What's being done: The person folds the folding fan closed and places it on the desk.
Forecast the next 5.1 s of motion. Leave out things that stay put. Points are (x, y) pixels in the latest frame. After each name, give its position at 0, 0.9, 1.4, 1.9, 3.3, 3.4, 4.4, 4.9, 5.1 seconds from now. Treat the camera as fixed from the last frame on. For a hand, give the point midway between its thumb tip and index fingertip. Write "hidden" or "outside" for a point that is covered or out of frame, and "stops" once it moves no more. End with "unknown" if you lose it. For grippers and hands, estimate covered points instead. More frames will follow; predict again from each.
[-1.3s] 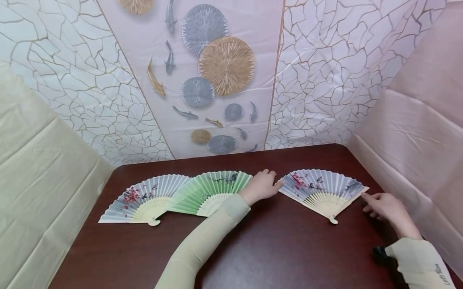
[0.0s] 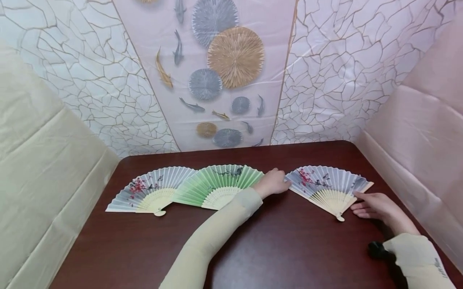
lavender folding fan with red blossoms: (329, 189) (328, 188) (337, 176) (354, 145) (295, 115) (290, 115) (268, 125) (261, 133) (260, 134)
left hand: (290, 181) (289, 182) (290, 171) (288, 148) (218, 141) (214, 142) (195, 149) (191, 148) (191, 147)
right hand: (355, 196) (354, 189) (367, 178) (391, 157) (343, 138) (339, 139) (315, 142) (306, 143) (304, 143)

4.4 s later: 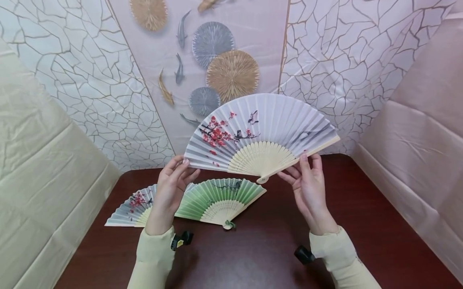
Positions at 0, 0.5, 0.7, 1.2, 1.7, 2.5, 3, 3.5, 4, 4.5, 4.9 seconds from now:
lavender folding fan with red blossoms: (260, 136) (255, 143) (254, 145) (253, 149) (251, 153) (248, 157) (246, 163) (246, 165) (245, 167) (244, 172) (243, 175)
left hand: (194, 160) (190, 159) (190, 158) (190, 158) (191, 159) (192, 159) (197, 161) (198, 161) (201, 162) (204, 163) (206, 164)
right hand: (307, 152) (298, 154) (297, 153) (292, 154) (284, 159) (281, 161) (277, 168) (276, 169) (273, 170) (270, 172) (266, 173)

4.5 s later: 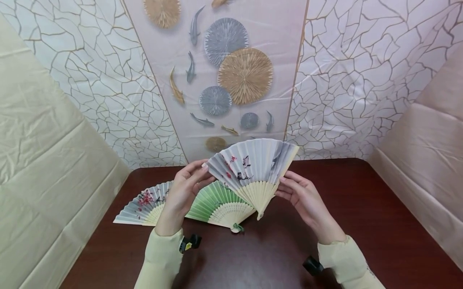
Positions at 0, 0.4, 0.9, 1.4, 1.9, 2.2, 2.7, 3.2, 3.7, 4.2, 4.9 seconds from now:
lavender folding fan with red blossoms: (255, 175) (254, 178) (252, 185) (250, 189) (249, 193) (249, 195) (247, 199) (246, 203) (240, 210) (241, 213) (241, 218)
left hand: (214, 165) (215, 165) (220, 168) (223, 171) (225, 172) (226, 173) (227, 175) (228, 175) (233, 178) (236, 181) (240, 183)
right hand: (283, 176) (279, 177) (274, 182) (269, 185) (267, 188) (265, 190) (261, 193) (259, 196) (254, 200) (253, 200) (249, 205)

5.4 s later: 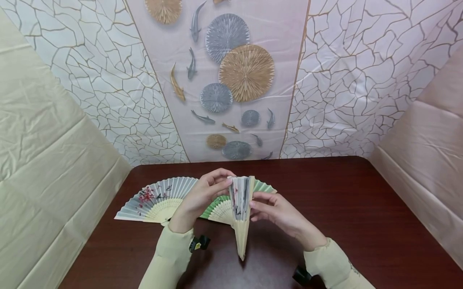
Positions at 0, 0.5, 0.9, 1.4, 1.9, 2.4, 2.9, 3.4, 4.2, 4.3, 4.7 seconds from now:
lavender folding fan with red blossoms: (241, 215) (243, 214) (242, 213) (238, 216) (241, 218) (264, 194) hidden (333, 214) (346, 204) (345, 205) (344, 213)
left hand: (238, 179) (242, 181) (242, 183) (242, 183) (249, 184) (264, 196) (274, 206) (299, 202) (322, 212) (323, 214) (323, 222)
right hand: (252, 201) (251, 199) (251, 199) (250, 202) (252, 200) (283, 173) (309, 162) (334, 158) (354, 173) (355, 174) (353, 182)

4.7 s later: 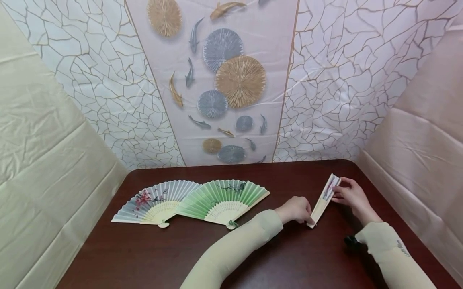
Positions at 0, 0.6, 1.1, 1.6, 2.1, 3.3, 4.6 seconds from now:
left hand: (313, 220) (314, 222) (313, 220) (281, 191) (228, 172) (183, 186) (185, 201)
right hand: (340, 183) (342, 190) (343, 190) (328, 175) (295, 163) (280, 176) (264, 200)

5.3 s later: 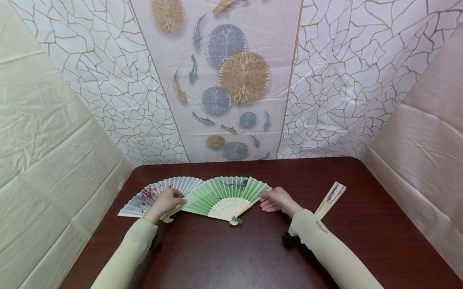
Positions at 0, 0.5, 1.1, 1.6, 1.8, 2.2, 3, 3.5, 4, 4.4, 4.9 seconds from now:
green folding fan: (229, 197) (230, 195) (228, 185) (226, 171) (227, 161) (230, 145) (237, 137) (239, 142) (240, 144) (237, 146) (237, 154)
left hand: (190, 198) (190, 198) (189, 197) (184, 185) (181, 176) (175, 161) (186, 161) (206, 171) stops
right hand: (264, 197) (264, 192) (263, 178) (263, 163) (268, 157) (280, 149) (304, 151) (306, 157) (305, 157) (301, 157) (297, 159)

